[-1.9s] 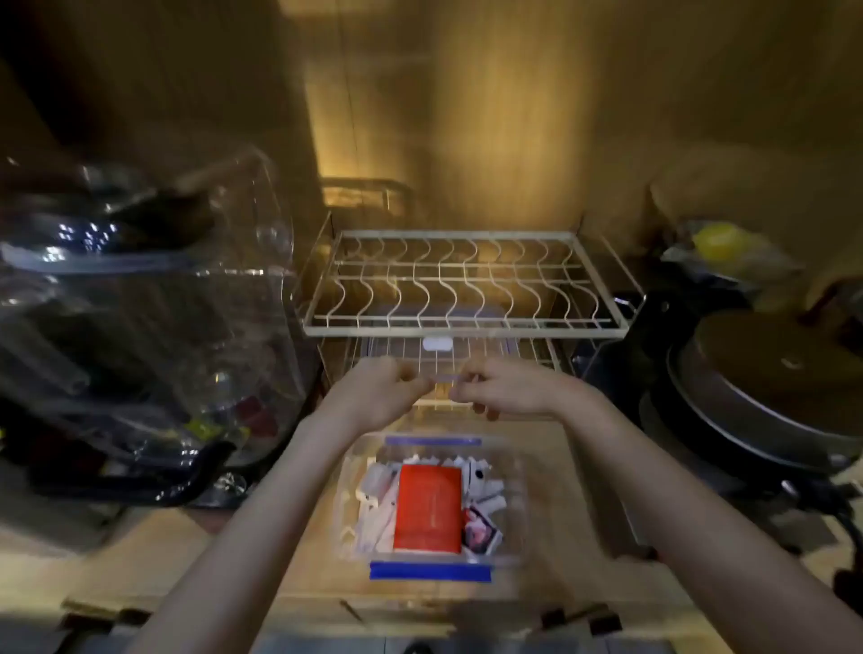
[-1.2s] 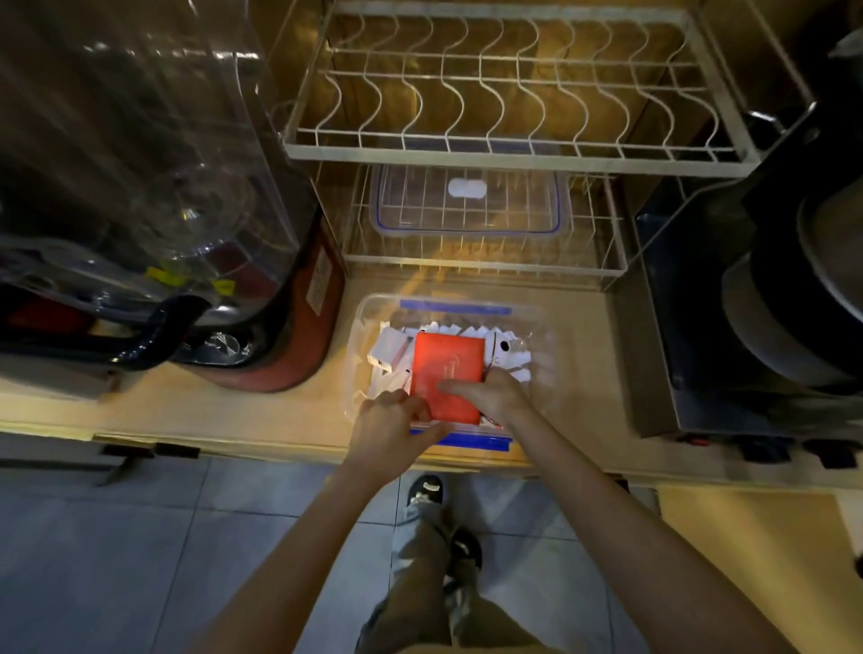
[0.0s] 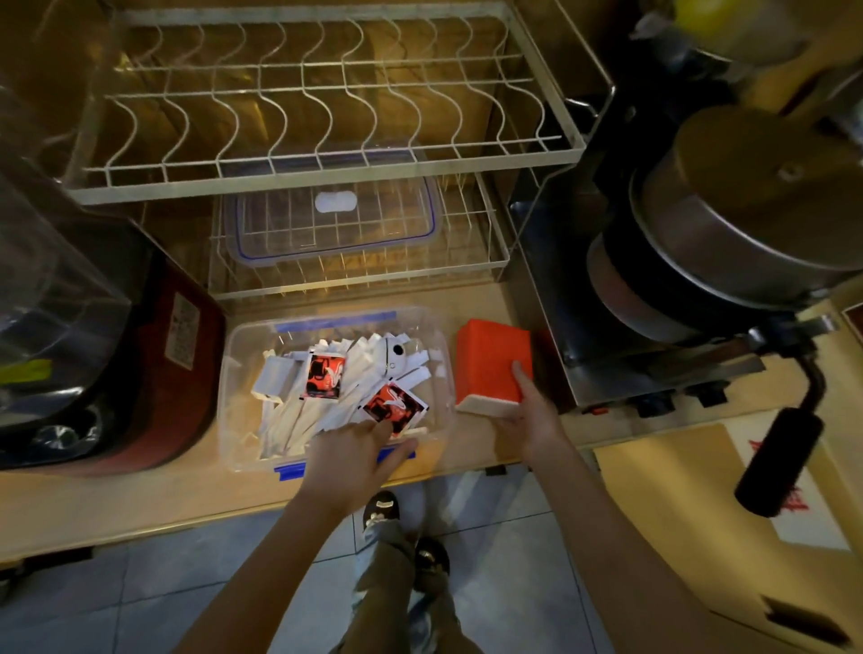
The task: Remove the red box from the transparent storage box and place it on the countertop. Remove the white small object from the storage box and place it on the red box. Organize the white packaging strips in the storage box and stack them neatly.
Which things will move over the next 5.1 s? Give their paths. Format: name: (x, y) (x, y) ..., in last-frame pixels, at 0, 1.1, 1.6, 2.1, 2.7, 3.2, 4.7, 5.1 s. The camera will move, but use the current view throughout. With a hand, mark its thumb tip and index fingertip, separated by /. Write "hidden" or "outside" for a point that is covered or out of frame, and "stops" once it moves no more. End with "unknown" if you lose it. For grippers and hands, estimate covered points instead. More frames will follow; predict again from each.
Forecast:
red box: (492, 367) (479, 354) stops
white rectangular charger block: (275, 378) hidden hidden (450, 312) (494, 330) (485, 331) stops
white rounded device with black dot: (394, 353) hidden hidden (488, 323) (497, 359) hidden (491, 364) (491, 364)
small red-and-black printed pack: (324, 375) (324, 375) (324, 375) (324, 375) (324, 375) hidden (328, 372) (340, 366)
small red-and-black printed pack: (394, 407) (394, 407) (394, 407) (394, 407) (394, 407) (394, 407) (360, 369) (357, 366)
left hand: (417, 444)/(388, 436) (295, 397)/(279, 356) (277, 396)/(275, 351) (448, 331)/(457, 298) (483, 345)/(487, 327) (416, 328)/(424, 325) (312, 367)/(321, 370) (348, 380)/(341, 358)
right hand: (508, 363)/(504, 377) (363, 368)/(384, 332) (373, 365)/(392, 331) (466, 334)/(509, 306) (471, 362)/(513, 349) (447, 345)/(453, 329) (355, 365)/(339, 367) (360, 355)/(352, 354)

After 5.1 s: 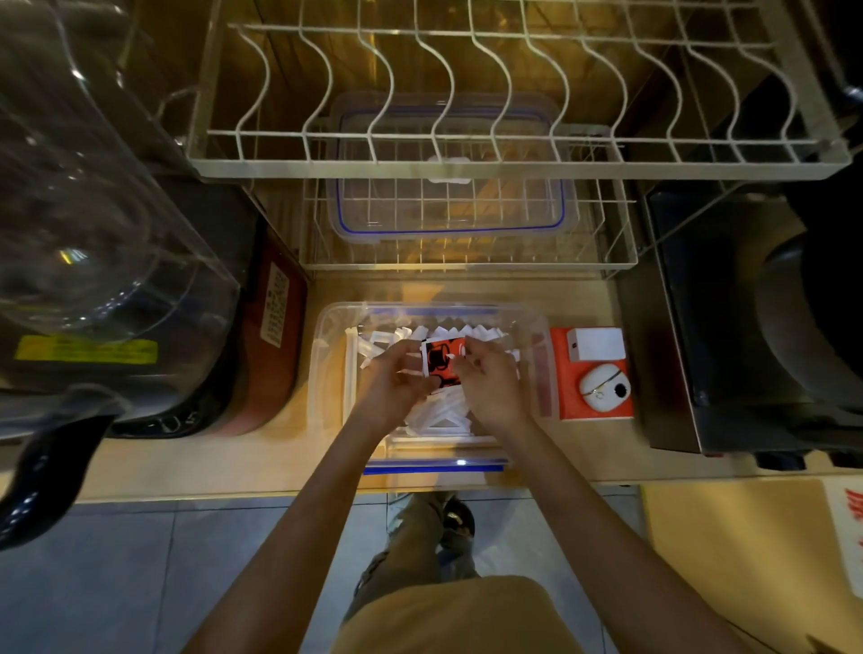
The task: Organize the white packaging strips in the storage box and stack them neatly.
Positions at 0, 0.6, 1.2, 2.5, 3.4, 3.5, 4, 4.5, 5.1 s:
bunch of white packaging strips: (437, 399) (437, 399) (437, 399) (437, 399) (437, 399) (437, 399) (435, 370) (428, 375) (449, 375)
small red-and-black printed pack: (446, 360) (443, 365) (449, 364) (494, 423) (475, 413) (474, 411) (495, 426) stops
left hand: (439, 379)/(432, 352) (442, 374)/(442, 356) (434, 367)/(442, 363) (451, 416)/(455, 417) (442, 419)/(460, 389) (442, 420)/(461, 390) (439, 417)/(449, 383) (403, 397)/(392, 355) (420, 362)/(432, 358)
right hand: (457, 354)/(445, 350) (466, 368)/(456, 358) (453, 365)/(445, 346) (483, 399)/(480, 394) (473, 392)/(477, 381) (472, 393)/(472, 381) (486, 392)/(479, 376) (480, 389)/(475, 355) (480, 378)/(473, 357)

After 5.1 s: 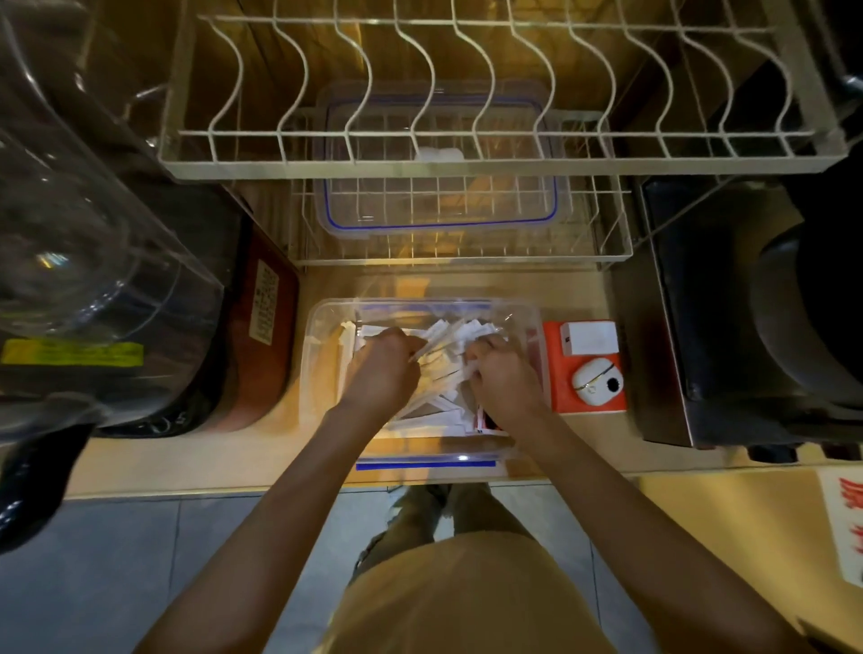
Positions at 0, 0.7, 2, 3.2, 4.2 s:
bunch of white packaging strips: (440, 371) (427, 367) (445, 366) (452, 339) (394, 343)
left hand: (411, 357)/(424, 353) (371, 380)/(363, 362) (421, 427)/(431, 322) (448, 365)/(447, 344) (420, 385)/(411, 346)
right hand: (472, 372)/(466, 351) (464, 375)/(458, 361) (478, 398)/(466, 398) (436, 394)/(437, 375) (360, 361)/(365, 338)

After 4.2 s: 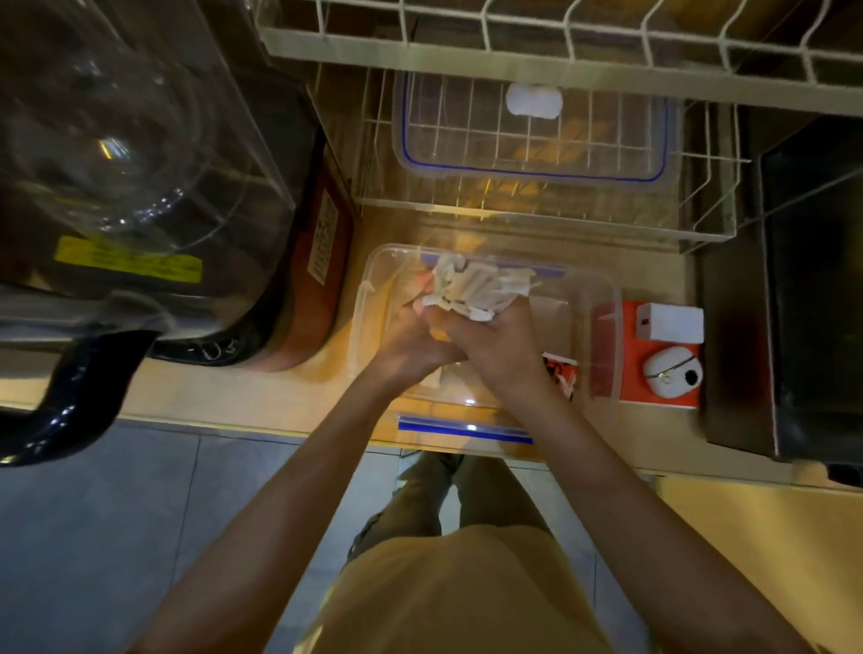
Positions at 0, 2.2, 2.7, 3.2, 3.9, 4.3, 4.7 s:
bunch of white packaging strips: (469, 297) (510, 290) (495, 322) (514, 309) (459, 367) (452, 378) (458, 371)
left hand: (481, 348)/(473, 306) (519, 367)/(525, 294) (528, 376)/(534, 331) (496, 341)/(506, 307) (441, 381)/(457, 340) (442, 396)/(447, 346) (463, 366)/(452, 342)
right hand: (424, 314)/(436, 288) (470, 305)/(472, 259) (454, 334)/(459, 298) (484, 310)/(501, 270) (464, 373)/(469, 357) (449, 383)/(465, 348) (467, 369)/(457, 346)

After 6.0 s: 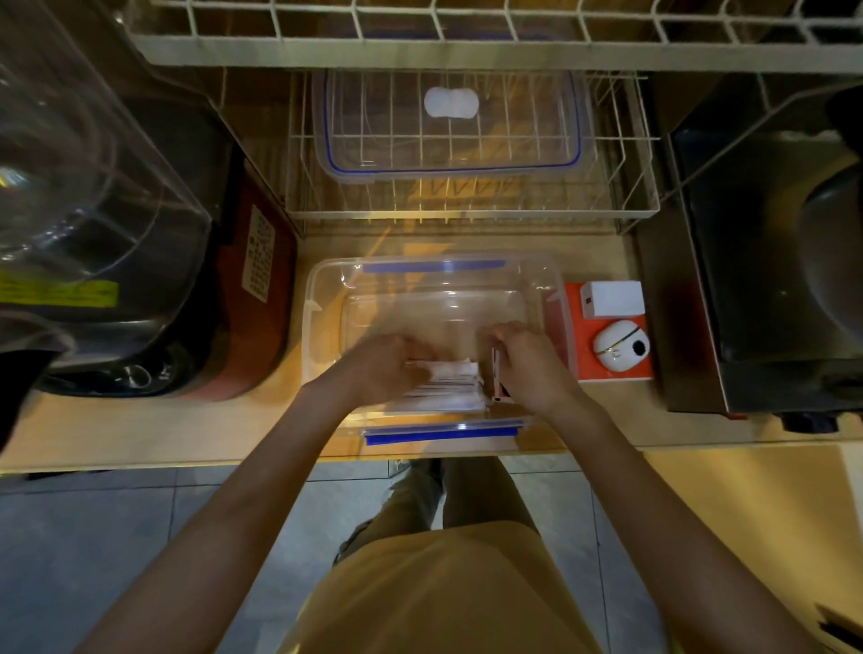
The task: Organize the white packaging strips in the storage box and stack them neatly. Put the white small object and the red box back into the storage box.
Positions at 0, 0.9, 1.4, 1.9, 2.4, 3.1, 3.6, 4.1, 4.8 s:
white rectangular charger block: (612, 298) (612, 298) (612, 298) (612, 298) (612, 298) (620, 298) (570, 285) (446, 318) (440, 309)
white rounded device with black dot: (620, 345) (620, 345) (620, 345) (620, 345) (624, 345) (616, 345) (640, 314) (505, 293) (486, 296)
left hand: (429, 374)/(443, 359) (397, 371)/(407, 342) (389, 376)/(409, 360) (415, 350)/(428, 335) (606, 305)/(614, 281) (608, 315)/(617, 283) (561, 312)/(584, 270) (439, 323)/(452, 296) (431, 328)/(439, 283)
right hand: (501, 355)/(482, 345) (469, 349)/(440, 325) (437, 358)/(419, 356) (474, 340)/(454, 335) (621, 348)/(656, 319) (601, 349)/(639, 317) (620, 312)/(654, 289) (485, 282)/(508, 273) (479, 311)/(500, 291)

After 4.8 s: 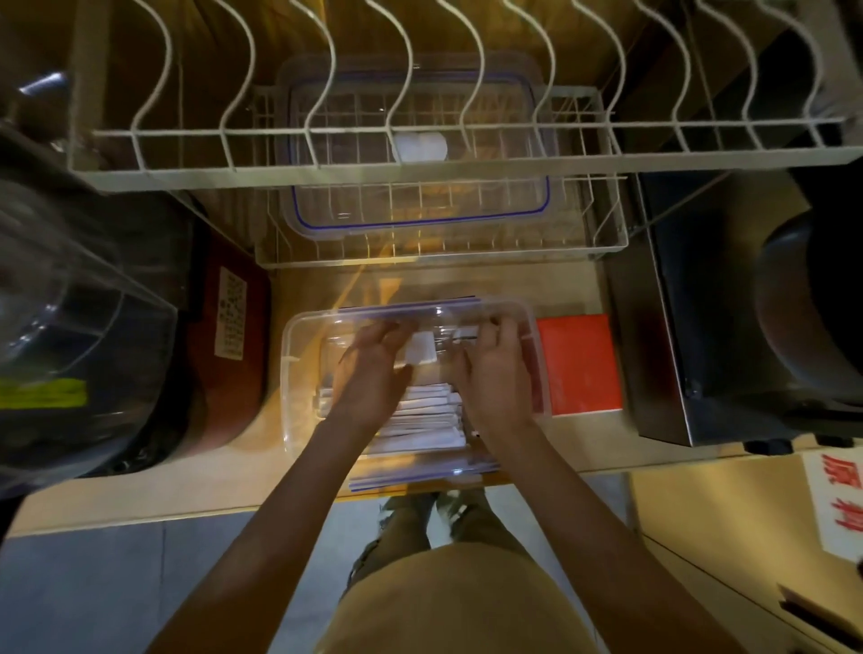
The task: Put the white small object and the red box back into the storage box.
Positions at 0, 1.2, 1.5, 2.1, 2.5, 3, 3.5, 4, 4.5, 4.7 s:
red box: (577, 363) (577, 363) (577, 363) (577, 363) (577, 363) (579, 367) (609, 358) (458, 341) (378, 359) (370, 364)
white rectangular charger block: (418, 348) (415, 348) (446, 350) (448, 342) hidden hidden hidden hidden (443, 340) (443, 340)
white rounded device with black dot: (462, 336) (485, 335) stops
left hand: (410, 368)/(416, 322) (402, 349)/(395, 341) (434, 352)/(428, 330) (443, 355)/(435, 327) (528, 322)/(533, 323) (579, 349)/(568, 331) (614, 325)/(583, 309) (432, 333)/(397, 334) (334, 383)/(319, 350) (335, 387)/(293, 346)
right hand: (456, 351)/(477, 329) (421, 365)/(422, 322) (438, 371)/(456, 346) (466, 361)/(455, 346) (570, 353)/(564, 350) (600, 407)/(595, 413) (645, 387)/(638, 383) (518, 339)/(515, 326) (414, 378)/(417, 350) (409, 365)/(411, 344)

